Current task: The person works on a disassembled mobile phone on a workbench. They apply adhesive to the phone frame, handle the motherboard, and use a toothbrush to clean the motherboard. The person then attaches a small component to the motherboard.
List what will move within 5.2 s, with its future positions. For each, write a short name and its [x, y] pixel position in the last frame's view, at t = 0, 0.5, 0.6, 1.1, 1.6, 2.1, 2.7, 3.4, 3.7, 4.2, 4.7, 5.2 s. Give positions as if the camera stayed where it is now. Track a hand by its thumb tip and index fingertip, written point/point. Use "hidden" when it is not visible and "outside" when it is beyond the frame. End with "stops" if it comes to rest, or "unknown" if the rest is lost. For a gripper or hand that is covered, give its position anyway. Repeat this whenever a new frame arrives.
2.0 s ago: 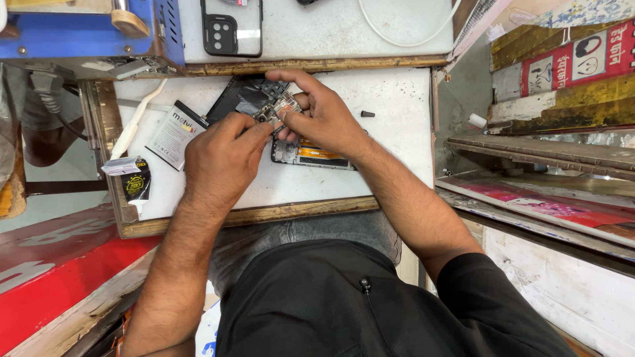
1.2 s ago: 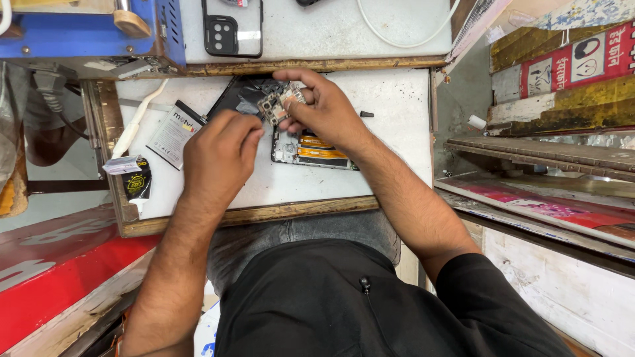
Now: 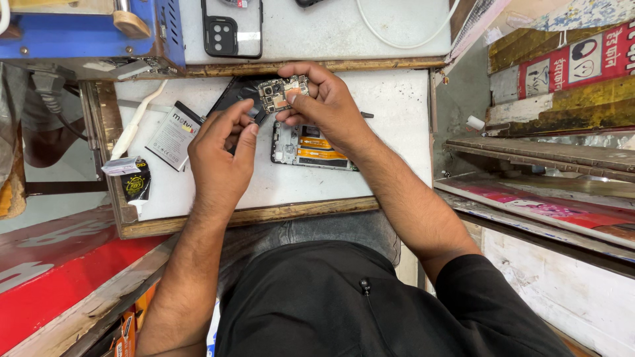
phone motherboard: [283, 93] [280, 96] [280, 96] [283, 101] [292, 104] stops
small black camera module: hidden [257, 118] [257, 118] [270, 112] [274, 113] stops
left hand: [255, 127]/[251, 108] [252, 119]/[251, 110] [249, 117]/[249, 109] [264, 113]/[261, 105] [262, 115]/[260, 101] [268, 114]/[268, 104] [267, 116]/[270, 106] [269, 113]/[269, 108] [270, 116]/[270, 110] stops
right hand: [289, 93]/[283, 72] [287, 97]/[279, 76] [287, 97]/[279, 76] [281, 107]/[280, 86] [284, 109]/[290, 90] [285, 108]/[290, 89] [285, 109]/[290, 86] [285, 109]/[289, 90] stops

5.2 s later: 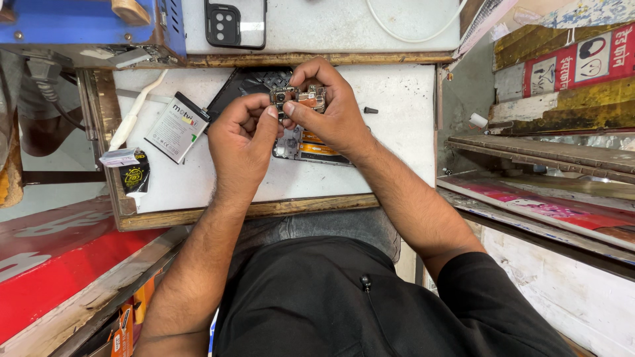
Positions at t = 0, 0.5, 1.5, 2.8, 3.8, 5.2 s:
phone motherboard: [298, 100] [296, 101] [295, 100] [295, 87] [291, 93] [294, 93]
small black camera module: [280, 110] [280, 111] [282, 111] [258, 112] [276, 106] [276, 102]
left hand: [274, 111]/[275, 102] [273, 110]/[274, 108] [273, 110]/[274, 104] [255, 110]/[251, 100] [269, 108]/[269, 100] [271, 106]/[263, 97]
right hand: [289, 106]/[295, 85] [292, 106]/[293, 86] [294, 105]/[288, 76] [295, 88]/[289, 62] [284, 101]/[281, 72] [280, 106]/[281, 82]

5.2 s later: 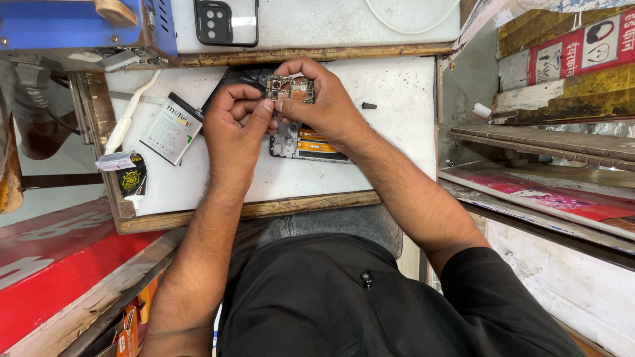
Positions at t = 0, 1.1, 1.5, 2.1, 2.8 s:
left hand: [268, 103]/[260, 94] [270, 105]/[266, 91] [274, 105]/[270, 92] [275, 106]/[271, 93] [277, 107]/[272, 100]

